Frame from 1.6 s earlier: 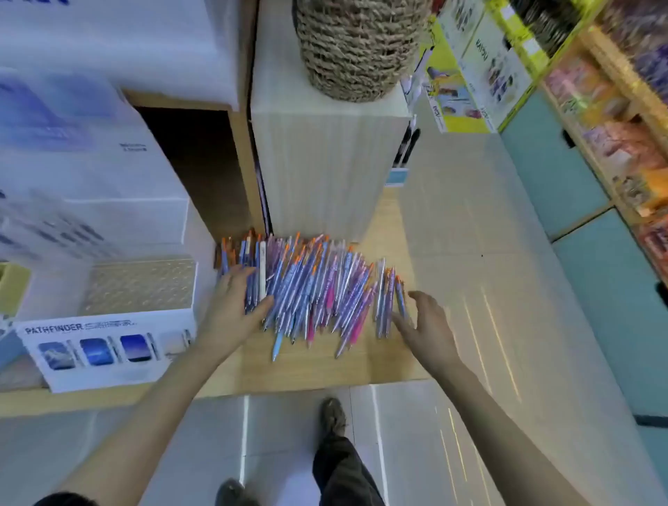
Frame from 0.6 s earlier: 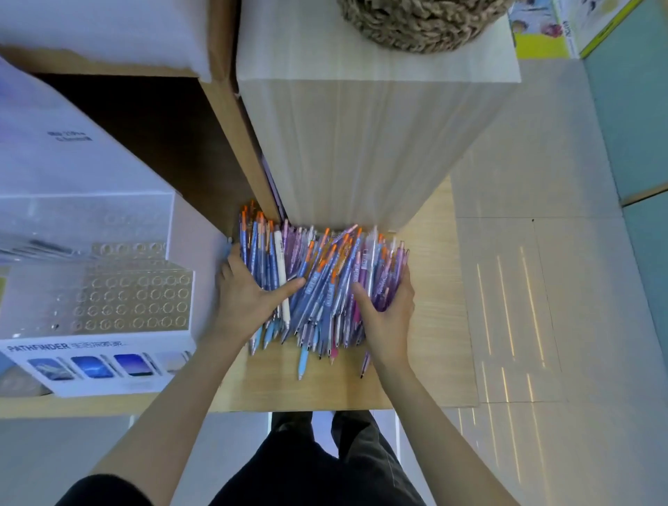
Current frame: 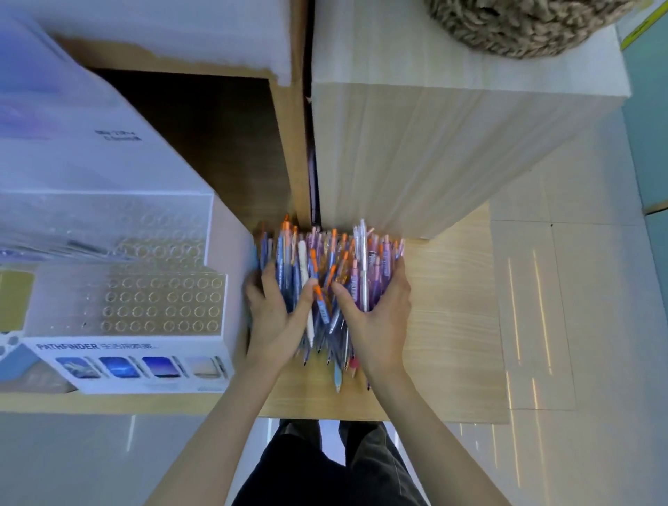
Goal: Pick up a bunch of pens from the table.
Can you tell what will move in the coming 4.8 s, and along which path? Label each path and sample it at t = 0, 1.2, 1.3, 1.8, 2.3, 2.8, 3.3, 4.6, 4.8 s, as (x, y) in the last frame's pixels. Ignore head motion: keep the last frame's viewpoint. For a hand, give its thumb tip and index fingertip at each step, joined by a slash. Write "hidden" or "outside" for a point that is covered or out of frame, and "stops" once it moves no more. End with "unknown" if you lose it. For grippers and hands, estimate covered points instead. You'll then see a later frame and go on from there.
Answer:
pile of assorted pens: (329, 284) (344, 302) (349, 304) (362, 314) (342, 297) (324, 290) (305, 301) (376, 328) (389, 329)
left hand: (312, 280)/(271, 254) (355, 323)/(340, 319) (355, 323)/(340, 315) (336, 241)/(315, 236) (332, 271)/(253, 258) (331, 286)/(260, 260) (319, 292)/(263, 254) (437, 342)/(374, 289) (444, 343)/(386, 282)
right hand: (333, 282)/(399, 254) (417, 307)/(426, 280) (416, 316)/(426, 288) (411, 314)/(413, 290) (376, 282)/(431, 265) (355, 275)/(407, 252) (336, 274)/(387, 249) (462, 345)/(466, 325) (464, 346)/(466, 326)

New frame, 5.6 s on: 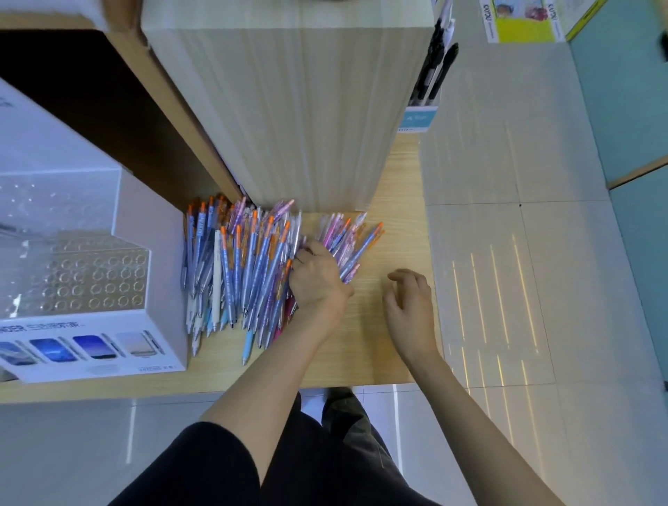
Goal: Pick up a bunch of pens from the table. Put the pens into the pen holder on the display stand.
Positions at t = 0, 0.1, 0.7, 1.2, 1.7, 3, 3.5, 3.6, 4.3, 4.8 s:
bunch of assorted pens: (332, 256) (333, 254) (322, 273) (323, 269) (324, 277) (249, 316) outside outside outside outside
pink pen: hidden hidden hidden hidden (339, 292) (271, 330) outside outside outside outside
purple pen with pink top: hidden hidden hidden hidden hidden (314, 289) (33, 385) outside outside outside
purple pen with pink top: hidden hidden (314, 331) (319, 323) (332, 332) (265, 342) outside outside outside outside
blue pen with orange top: (361, 248) (359, 244) (350, 242) (384, 230) (385, 296) (326, 305) (67, 394) outside outside outside
left hand: (351, 289)/(305, 244) (350, 284)/(307, 250) (343, 274)/(331, 266) (345, 263)/(327, 253) (342, 262)/(332, 263) (270, 281)/(270, 264) outside outside outside outside
right hand: (391, 288)/(387, 276) (385, 287)/(379, 278) (360, 257)/(364, 253) (389, 209)/(371, 221) (354, 292)/(359, 293) (295, 286)/(288, 288) (5, 423)/(10, 434) outside outside outside

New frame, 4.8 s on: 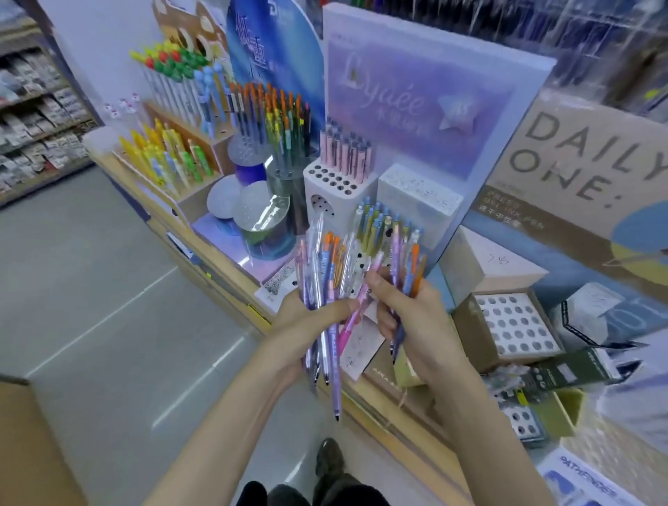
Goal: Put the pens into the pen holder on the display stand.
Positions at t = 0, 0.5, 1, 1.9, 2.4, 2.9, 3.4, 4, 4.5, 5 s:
bunch of assorted pens: (324, 303) (411, 237) outside outside outside outside outside outside outside (625, 303)
pink pen: (360, 303) (465, 271) outside hidden outside outside outside outside stops
purple pen with pink top: (396, 266) (544, 248) outside hidden hidden hidden hidden hidden outside outside
purple pen with pink top: (333, 349) (412, 287) outside outside outside outside outside outside outside (627, 375)
blue pen with orange top: (406, 292) (544, 276) outside hidden hidden hidden hidden hidden outside outside
left hand: (359, 303)/(356, 284) (437, 245)/(440, 234) outside outside outside outside outside outside outside outside/(663, 286)
right hand: (367, 277)/(374, 291) (497, 243)/(496, 264) outside unknown

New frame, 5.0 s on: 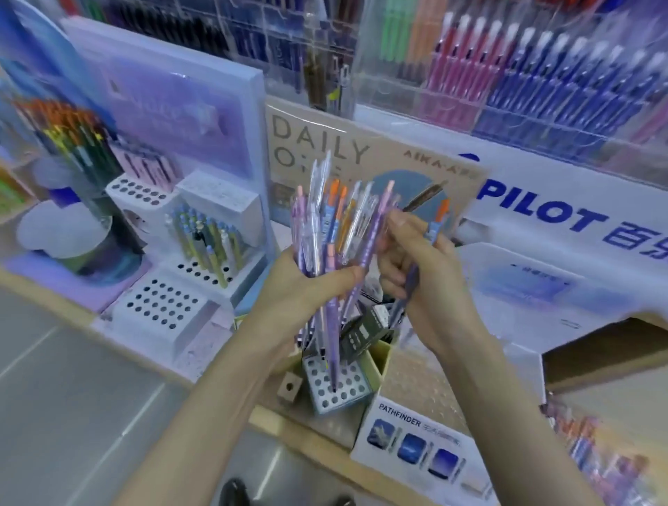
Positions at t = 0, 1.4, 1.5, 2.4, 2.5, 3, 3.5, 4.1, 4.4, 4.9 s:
bunch of assorted pens: (326, 261) outside outside outside outside outside outside outside outside outside
purple pen with pink top: (368, 250) (56, 191) (62, 193) (32, 193) (18, 182) (66, 197) (80, 195) (60, 186) stops
purple pen with pink top: (332, 318) outside outside outside outside outside outside outside (6, 185) (53, 190)
blue pen with orange top: (420, 261) (86, 185) (90, 187) (36, 188) (27, 176) (72, 197) (81, 193) outside (7, 206) (46, 205)
left hand: (364, 271)/(350, 243) outside outside outside/(20, 152) outside/(15, 151) outside/(27, 150) outside/(19, 147) outside/(5, 138) outside/(28, 156) (9, 159)/(11, 155)
right hand: (391, 223)/(382, 233) (68, 174)/(70, 195) (73, 176)/(78, 199) (45, 184)/(21, 190) (41, 169)/(10, 176) (74, 183)/(67, 207) (81, 185)/(77, 199) outside (6, 187)/(1, 191) (60, 201)/(38, 185)

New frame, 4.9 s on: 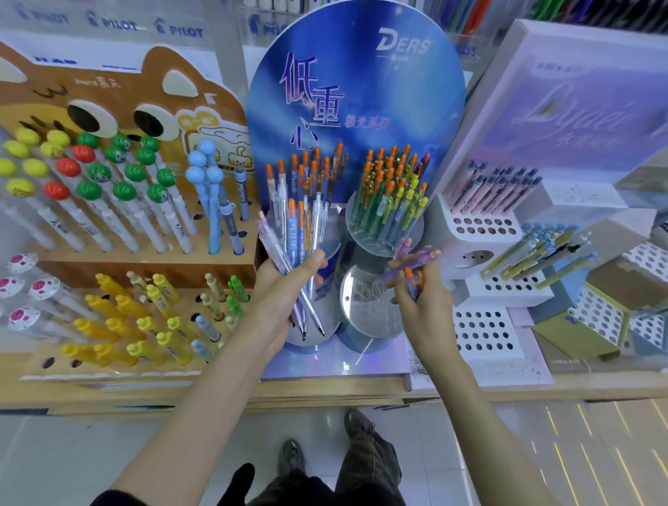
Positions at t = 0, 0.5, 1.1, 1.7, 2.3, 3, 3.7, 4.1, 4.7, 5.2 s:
bunch of assorted pens: (295, 261) (299, 266) (299, 266) (304, 265) (256, 282) (244, 279) stops
purple pen with pink top: (407, 266) (412, 270) (403, 266) (389, 275) (399, 257) stops
blue pen with orange top: (412, 286) (423, 291) (403, 279) (398, 264) (349, 303) (335, 274) (334, 274) (333, 276) (331, 277) (327, 271)
left hand: (319, 251)/(314, 245) (323, 255)/(319, 249) (323, 255)/(320, 252) (329, 253)/(324, 249) (281, 269)/(277, 263) (270, 267)/(267, 263) stops
right hand: (398, 275)/(395, 268) (410, 277)/(402, 271) (386, 271)/(398, 262) (384, 258)/(401, 251) (337, 270)/(343, 271) (343, 259)/(343, 242) (345, 259)/(343, 235) (346, 264)/(342, 238) (345, 266)/(336, 248) (339, 271)/(333, 272)

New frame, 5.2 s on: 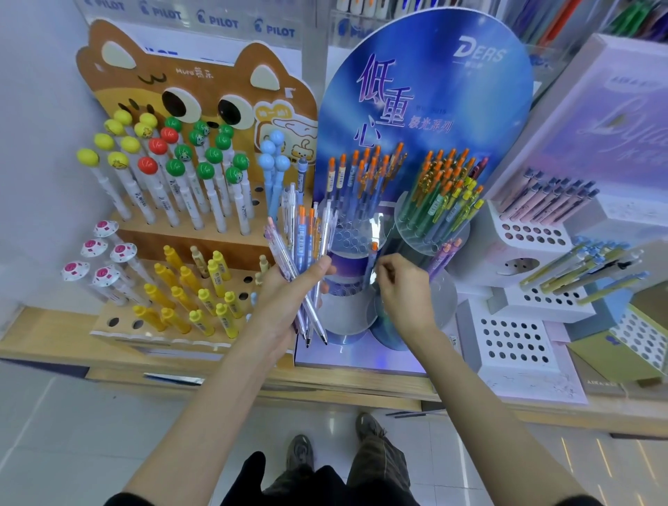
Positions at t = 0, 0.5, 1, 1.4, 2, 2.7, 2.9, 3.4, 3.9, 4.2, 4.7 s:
bunch of assorted pens: (302, 266) (301, 264) (308, 267) (319, 279) (332, 276) (302, 281) (301, 279) (299, 281) (303, 280) (303, 277) (309, 278)
blue pen with orange top: hidden hidden (321, 245) (333, 267) (357, 258) (396, 260) (386, 271) (370, 271) (362, 272) stops
left hand: (326, 256)/(321, 248) (323, 256)/(324, 251) (326, 255)/(331, 249) (350, 289)/(341, 271) (361, 284)/(358, 267) (323, 279)/(317, 270) (323, 276)/(317, 266) (320, 272)/(314, 262) (325, 272)/(318, 262) (326, 271)/(318, 260) (331, 276)/(325, 264)
right hand: (383, 266)/(376, 266) (374, 247)/(371, 238) (364, 240)/(373, 216) (336, 248)/(348, 256) (365, 233)/(370, 246) (403, 217)/(405, 227) (385, 239)/(386, 250) (375, 256)/(371, 246) (362, 260)/(372, 258) (368, 255)/(370, 252) (356, 236)/(358, 229)

